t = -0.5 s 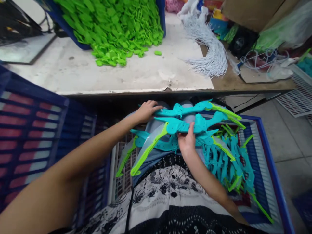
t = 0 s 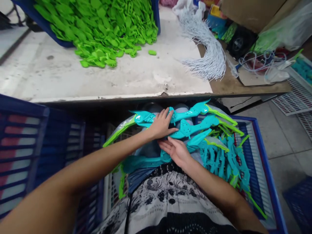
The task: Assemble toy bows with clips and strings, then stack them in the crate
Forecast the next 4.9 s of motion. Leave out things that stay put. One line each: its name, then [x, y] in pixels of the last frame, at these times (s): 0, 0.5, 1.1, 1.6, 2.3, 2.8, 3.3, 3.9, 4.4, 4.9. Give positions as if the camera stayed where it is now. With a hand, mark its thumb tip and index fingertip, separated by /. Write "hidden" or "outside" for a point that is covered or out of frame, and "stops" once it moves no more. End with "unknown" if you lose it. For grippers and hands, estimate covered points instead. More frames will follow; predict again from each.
teal and green toy bow: [170, 116] [168, 112] [171, 111] [174, 113] [175, 111] [174, 112] [175, 112] [175, 110] [167, 112] [167, 116]
small green clip: [152, 53] [152, 53] [150, 53] [183, 114] [175, 118] [175, 120] [176, 117] hidden hidden hidden
left hand: [176, 129]/[172, 111] [172, 119]/[167, 104] [174, 114]/[169, 105] [170, 121]/[173, 108] [176, 110]/[173, 114] [176, 116]/[170, 114] [176, 117]/[171, 114] [173, 116]/[174, 110] [168, 112]/[166, 105] [171, 119]/[166, 113]
right hand: [167, 136]/[165, 140] [181, 142]/[173, 139] [149, 51]/[153, 53] [183, 116]/[183, 114] [172, 120]/[177, 122] [171, 121]/[179, 119] [174, 119]/[178, 106] [174, 123]/[178, 108] [150, 71]/[145, 71] [144, 54]/[144, 56]

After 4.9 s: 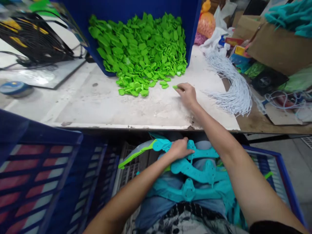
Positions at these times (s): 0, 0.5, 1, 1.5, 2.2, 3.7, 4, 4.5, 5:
teal and green toy bow: [210, 172] [210, 172] [210, 172] [205, 178] [196, 174] stops
small green clip: [175, 87] [196, 152] [192, 150] [190, 149] [188, 146] [189, 148] stops
white string: hidden hidden hidden hidden [242, 114] [259, 135] [257, 135] [252, 135] [249, 137]
left hand: [193, 152]/[187, 143] [195, 143]/[195, 146] [195, 146]/[191, 147] [194, 144]/[190, 144] [191, 145]/[185, 137] [231, 158]/[228, 157] [245, 165]/[247, 166] [246, 168]/[254, 170] [247, 169]/[255, 172]
right hand: [177, 88]/[176, 88] [196, 152]/[197, 151] [190, 151]/[193, 143] [190, 189]/[191, 168] [243, 114]/[242, 117] [262, 160]/[262, 158] [266, 173]/[263, 173] [259, 169]/[256, 170] [259, 171]/[255, 170]

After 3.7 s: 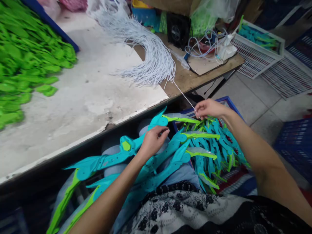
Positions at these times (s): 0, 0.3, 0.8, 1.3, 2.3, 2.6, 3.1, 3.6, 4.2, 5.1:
teal and green toy bow: [127, 148] [127, 148] [129, 146] [129, 146] [132, 144] [135, 144] [144, 133] [139, 137] [143, 136] [136, 147]
small green clip: [126, 146] [126, 146] [128, 145] [128, 144] [131, 142] [134, 142] hidden hidden hidden hidden
white string: [183, 94] [187, 94] [185, 96] [184, 99] [135, 144] [106, 186] [86, 196] [88, 177] [99, 169] [101, 190]
left hand: [168, 130]/[170, 130] [190, 126]/[193, 126] [195, 127]/[199, 125] [195, 128]/[199, 126] unknown
right hand: [193, 116]/[195, 113] [204, 124]/[204, 124] [200, 123]/[200, 125] [200, 125]/[199, 126] [201, 123]/[200, 109] [144, 147]/[134, 144] [125, 149]/[115, 145] [122, 151]/[116, 147] [122, 152]/[115, 148] outside

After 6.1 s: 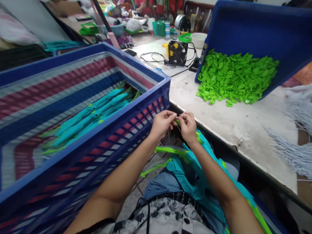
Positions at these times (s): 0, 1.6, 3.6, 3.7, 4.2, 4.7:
teal and green toy bow: [222, 168] [224, 171] [110, 139] [113, 142] [110, 143] hidden
teal and green toy bow: [212, 186] [212, 186] hidden hidden [214, 181] [215, 158]
small green clip: [224, 164] [226, 166] [110, 138] [112, 141] [110, 142] hidden
white string: [180, 131] [201, 165] [88, 130] [93, 133] hidden hidden
left hand: [178, 114]/[176, 116] [179, 124]/[180, 128] [96, 145]/[97, 142] [98, 148]/[100, 145] [98, 146]/[98, 142] unknown
right hand: [179, 117]/[178, 120] [193, 134]/[191, 133] [190, 142]/[187, 134] [189, 144]/[186, 137] [196, 174]/[198, 159] [196, 158]/[203, 145]

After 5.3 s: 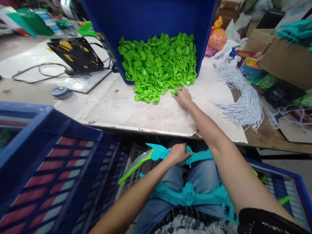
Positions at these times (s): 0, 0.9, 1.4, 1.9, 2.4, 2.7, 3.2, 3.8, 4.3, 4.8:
teal and green toy bow: [188, 155] [192, 152] [193, 157] [194, 156] [194, 156] [194, 156] [193, 156] [190, 160] stops
small green clip: hidden [203, 106] [202, 159] [193, 161] [193, 162] [193, 161] hidden hidden hidden hidden
small green clip: [174, 94] [196, 110] [196, 110] [196, 110] [196, 110] [196, 110] [196, 110] [196, 110] [196, 157] [193, 162]
left hand: [191, 153]/[187, 144] [192, 159]/[192, 151] [195, 159]/[191, 157] [195, 158]/[191, 158] [195, 161]/[188, 157] [197, 155]/[189, 157] [196, 162]/[187, 156] [190, 172]/[194, 160] [193, 157]/[193, 155] [196, 160]/[194, 155]
right hand: [175, 96]/[175, 95] [203, 110]/[202, 110] [203, 161]/[203, 158] [194, 163]/[195, 163] [193, 164]/[195, 163] [194, 165]/[196, 163] [192, 162]/[196, 165] [197, 113]/[198, 111] [198, 154]/[197, 153] [193, 162]/[193, 160]

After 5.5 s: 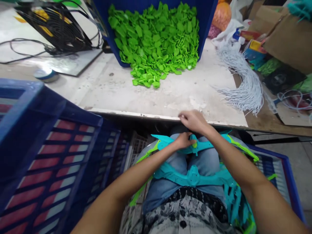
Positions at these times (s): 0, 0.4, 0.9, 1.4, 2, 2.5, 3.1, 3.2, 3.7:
teal and green toy bow: [193, 176] [192, 175] [193, 172] [192, 174] [191, 157] [194, 167] [192, 167] [191, 166] [190, 165]
small green clip: hidden [158, 85] [200, 107] [204, 109] [215, 145] [195, 170] [194, 170] [193, 171] hidden
left hand: [195, 141]/[194, 138] [193, 171]/[193, 162] [192, 182]/[192, 161] [192, 191]/[194, 159] [191, 166]/[191, 160] [199, 166]/[195, 164] [197, 174]/[191, 167] [196, 174]/[191, 166] [194, 172]/[189, 166]
right hand: [181, 117]/[179, 118] [155, 89]/[156, 83] [196, 108]/[197, 106] [201, 112]/[202, 105] [214, 149]/[211, 138] [195, 175]/[192, 166] [193, 176]/[192, 157] stops

